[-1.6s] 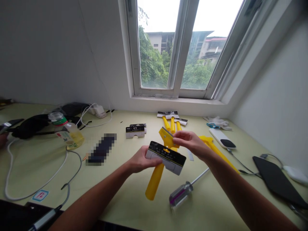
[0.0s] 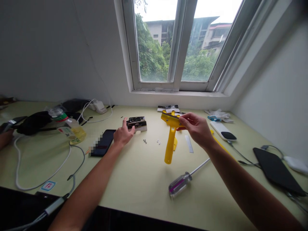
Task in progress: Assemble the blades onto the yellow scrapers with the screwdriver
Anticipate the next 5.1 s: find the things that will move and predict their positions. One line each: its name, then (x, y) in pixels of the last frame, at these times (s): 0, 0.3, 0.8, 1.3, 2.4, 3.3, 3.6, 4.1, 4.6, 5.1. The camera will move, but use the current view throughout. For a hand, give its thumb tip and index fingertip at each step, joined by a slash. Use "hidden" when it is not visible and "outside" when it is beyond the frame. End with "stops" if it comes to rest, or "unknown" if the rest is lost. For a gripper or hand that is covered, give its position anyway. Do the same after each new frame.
yellow scraper handle: (171, 137) (165, 137) (145, 138) (147, 152) (152, 166) (152, 166) (152, 166) (151, 169) (148, 168) (148, 167)
purple-handled screwdriver: (187, 178) (187, 178) (187, 178) (235, 139) (200, 128) (187, 126) (185, 122) (188, 128) (192, 131) (192, 128)
steel scraper blade: (172, 115) (170, 113) (153, 119) (160, 131) (170, 148) (170, 148) (169, 149) (170, 153) stops
left hand: (134, 126)/(125, 118) (143, 127)/(144, 126) (152, 142)/(151, 135) (156, 148)/(157, 141) (164, 155)/(167, 147) (165, 156)/(167, 148) (166, 157)/(167, 151) (167, 160)/(167, 155) (164, 161)/(164, 156) (164, 162)/(164, 156)
right hand: (179, 118)/(179, 120) (177, 118)/(176, 121) (189, 191)/(171, 175) (215, 139)/(215, 133) (191, 123)/(199, 133) (179, 121)/(184, 127) (178, 117)/(187, 104) (196, 123)/(192, 114) (198, 115)/(203, 117) (200, 125)/(196, 115)

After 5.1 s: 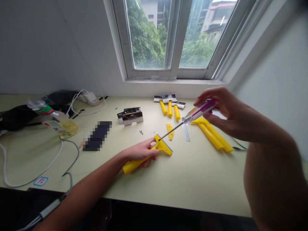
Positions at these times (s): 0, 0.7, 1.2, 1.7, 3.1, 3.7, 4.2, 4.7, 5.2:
yellow scraper handle: (144, 158) (145, 156) (149, 154) (152, 151) (151, 154) stops
purple-handled screwdriver: (191, 117) (142, 198) (153, 145) (190, 108) (179, 117) (174, 116) (174, 118) (173, 119) (171, 117)
steel scraper blade: (165, 143) (164, 141) (166, 145) (168, 149) (167, 153) stops
right hand: (200, 113)/(195, 102) (143, 218)/(130, 209) (159, 154)/(152, 151) (176, 111)/(175, 104) (175, 116)/(180, 98) (170, 104)/(176, 104) (175, 110)/(170, 104) (171, 109)/(165, 99) (169, 110)/(170, 104)

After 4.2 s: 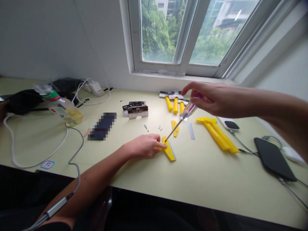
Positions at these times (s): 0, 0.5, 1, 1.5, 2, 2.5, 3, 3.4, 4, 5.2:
purple-handled screwdriver: (186, 114) (186, 114) (184, 112) (193, 105) (192, 101) (203, 104) (204, 112) (204, 124) (197, 123) hidden
small metal screw: hidden hidden (166, 141) (166, 134) (159, 129) (145, 127) hidden hidden hidden hidden
left hand: (159, 150)/(169, 148) (159, 150)/(169, 148) (159, 150)/(169, 148) (160, 151)/(169, 148) (161, 130)/(162, 126) (148, 127)/(147, 128) (149, 124)/(148, 126) (165, 157)/(171, 150) (164, 151)/(169, 152) (165, 152)/(169, 153)
right hand: (188, 105)/(183, 99) (186, 103)/(179, 92) (183, 104)/(183, 99) (197, 90)/(200, 88) (200, 86)/(203, 84) (214, 90)/(216, 85) (213, 97)/(210, 93) (209, 106)/(211, 107) (198, 109)/(201, 108) unknown

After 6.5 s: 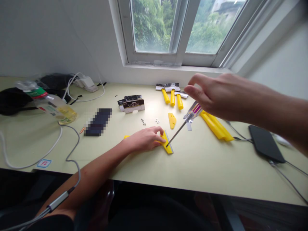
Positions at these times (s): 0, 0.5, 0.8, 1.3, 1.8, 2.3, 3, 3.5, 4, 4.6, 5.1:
yellow scraper handle: (154, 141) (154, 141) (154, 141) (154, 141) (154, 141) (154, 140) (155, 141) (153, 141) (150, 141) (152, 141) (143, 130)
purple-handled screwdriver: (190, 116) (187, 113) (190, 118) (193, 119) (191, 118) (182, 116) (191, 126) (213, 114) (218, 105) (184, 120) (200, 131)
small metal screw: hidden hidden hidden hidden hidden (167, 146) (167, 148) (169, 139) (146, 123) hidden hidden
left hand: (161, 145)/(166, 145) (162, 145)/(166, 145) (161, 145)/(166, 145) (162, 145)/(167, 145) (161, 145)/(167, 143) (161, 145)/(166, 143) (160, 146)/(166, 140) (164, 146)/(170, 136) (149, 124)/(151, 125) (155, 143)/(157, 132) (150, 133)/(148, 129)
right hand: (185, 94)/(188, 94) (187, 101)/(187, 101) (194, 107)/(189, 101) (195, 108)/(189, 103) (195, 77)/(187, 81) (193, 111)/(181, 106) (214, 78)/(213, 100) (261, 53)/(258, 83) (273, 46)/(253, 78) (175, 128)/(175, 123) (175, 146)/(167, 129)

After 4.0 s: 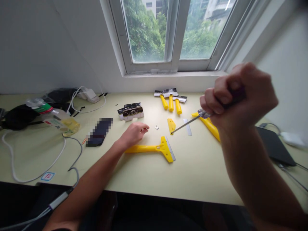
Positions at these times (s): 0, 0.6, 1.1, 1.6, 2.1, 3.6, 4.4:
yellow scraper handle: (150, 149) (152, 149) (143, 138) (142, 136) (143, 136) (141, 134) (138, 132)
purple-handled screwdriver: (206, 112) (180, 127) (200, 136) (203, 141) (232, 128) (210, 129) (189, 132)
steel scraper blade: (171, 148) (171, 148) (171, 148) (170, 151) (187, 126) hidden (185, 127)
yellow clamp plate: hidden hidden (165, 151) (165, 151) (165, 151) (170, 129) (167, 124)
left hand: (148, 131)/(151, 132) (155, 151)/(157, 139) (149, 140)/(147, 136) (148, 137)/(145, 133) (148, 137)/(145, 134) (147, 134)/(143, 132) (146, 130)/(142, 129)
right hand: (242, 60)/(233, 86) (171, 135)/(171, 130) (175, 153)/(166, 135) (176, 161)/(161, 144) (189, 136)/(181, 122) (174, 138)/(168, 126) (161, 133)/(160, 136)

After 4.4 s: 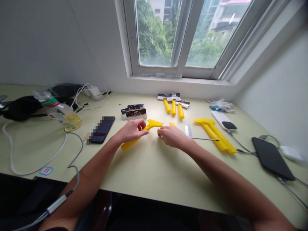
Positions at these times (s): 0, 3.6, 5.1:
yellow scraper handle: (141, 133) (217, 136) (217, 136)
purple-handled screwdriver: (190, 137) (218, 160) (218, 160)
left hand: (149, 132)/(145, 131) (147, 129)/(152, 127) (154, 126)/(157, 121)

